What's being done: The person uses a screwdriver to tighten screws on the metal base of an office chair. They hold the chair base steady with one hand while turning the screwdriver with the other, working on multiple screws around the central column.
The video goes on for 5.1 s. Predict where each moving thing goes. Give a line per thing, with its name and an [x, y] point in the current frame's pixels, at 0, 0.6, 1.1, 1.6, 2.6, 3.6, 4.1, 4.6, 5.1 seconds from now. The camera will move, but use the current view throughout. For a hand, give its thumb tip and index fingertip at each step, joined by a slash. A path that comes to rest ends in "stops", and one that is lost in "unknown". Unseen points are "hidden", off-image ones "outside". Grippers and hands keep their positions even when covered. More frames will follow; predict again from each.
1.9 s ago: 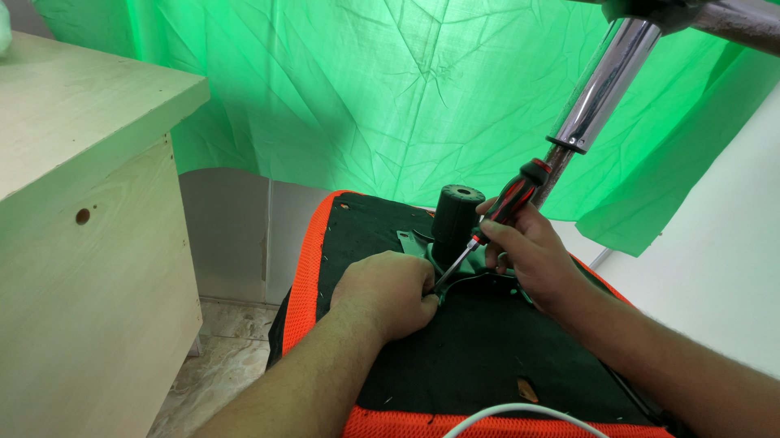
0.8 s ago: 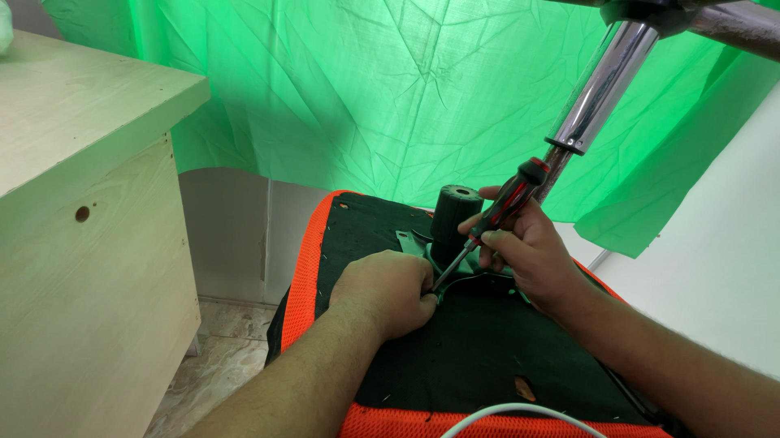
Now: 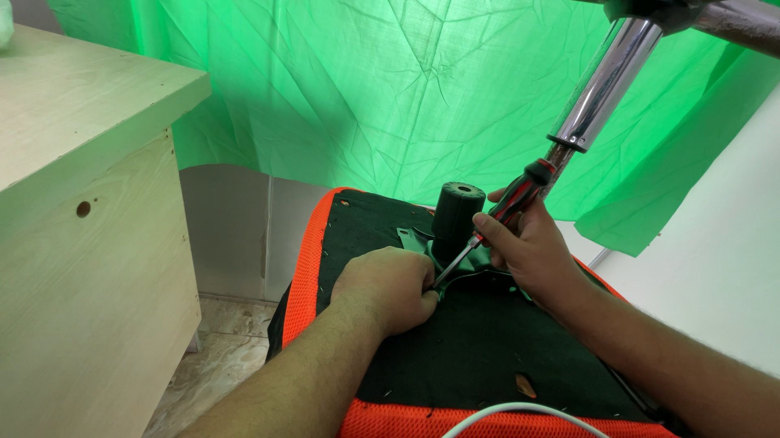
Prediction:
right hand: [480, 221]/[492, 201] [480, 216]/[484, 213] [476, 219]/[475, 222] [478, 227]/[480, 200] [489, 233]/[484, 196] [495, 230]/[489, 203] [488, 226]/[486, 201] [491, 226]/[486, 200] [496, 224]/[485, 200]

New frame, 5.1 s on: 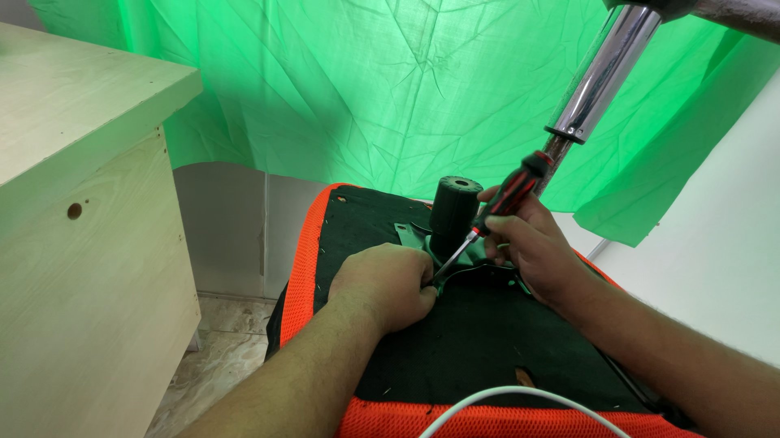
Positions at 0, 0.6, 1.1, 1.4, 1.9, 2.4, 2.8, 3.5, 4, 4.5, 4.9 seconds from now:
right hand: [493, 222]/[482, 199] [493, 222]/[481, 188] [495, 224]/[489, 189] [482, 213]/[491, 195] [491, 220]/[489, 186] [488, 221]/[486, 187] [474, 219]/[481, 193] [482, 224]/[478, 194] [472, 221]/[475, 196] [474, 223]/[481, 198] [490, 234]/[481, 197]

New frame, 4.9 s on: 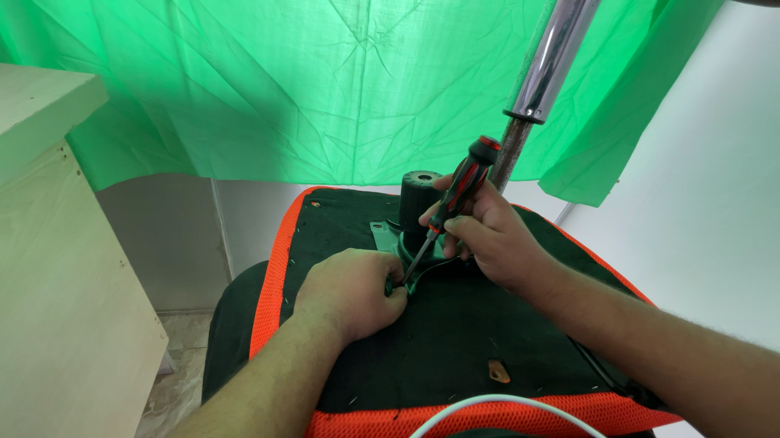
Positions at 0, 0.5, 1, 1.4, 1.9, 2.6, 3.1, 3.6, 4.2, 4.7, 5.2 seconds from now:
right hand: [453, 224]/[441, 186] [438, 218]/[430, 200] [443, 217]/[436, 190] [453, 216]/[441, 189] [454, 211]/[443, 187] [438, 220]/[442, 194] [437, 222]/[443, 197] [440, 219]/[436, 199] [439, 214]/[441, 197] [442, 214]/[450, 196] [444, 213]/[449, 196]

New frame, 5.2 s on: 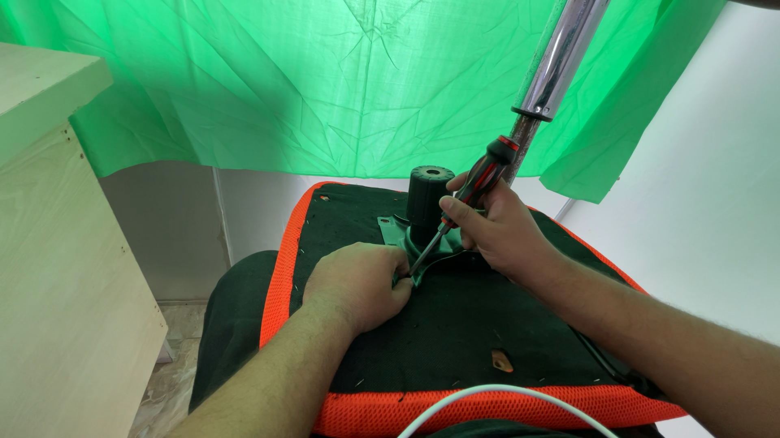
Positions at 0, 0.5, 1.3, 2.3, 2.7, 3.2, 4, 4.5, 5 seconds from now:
right hand: [448, 206]/[454, 188] [448, 204]/[452, 193] [455, 216]/[447, 190] [459, 217]/[441, 190] [451, 205]/[453, 186] [446, 206]/[449, 204] [452, 209]/[448, 189] [453, 211]/[446, 185] [456, 207]/[453, 181]

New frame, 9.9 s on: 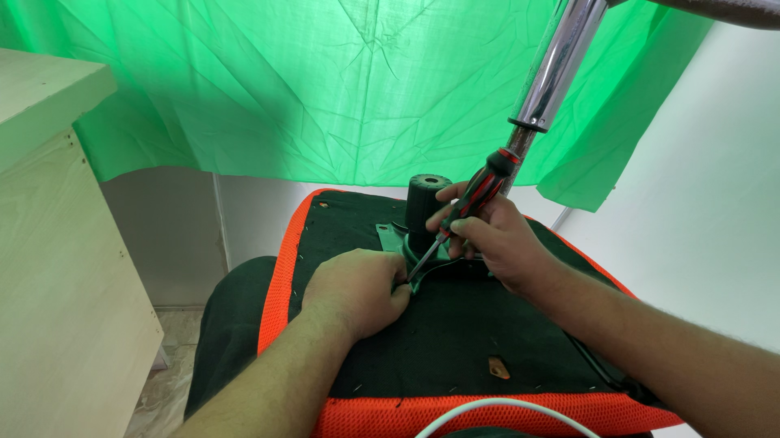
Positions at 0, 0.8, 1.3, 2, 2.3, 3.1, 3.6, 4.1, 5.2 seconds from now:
right hand: [453, 223]/[444, 199] [442, 213]/[443, 211] [451, 216]/[443, 199] [452, 214]/[447, 194] [460, 217]/[446, 198] [444, 209]/[448, 203] [449, 211]/[449, 203] [449, 210]/[451, 202] [458, 216]/[457, 196]

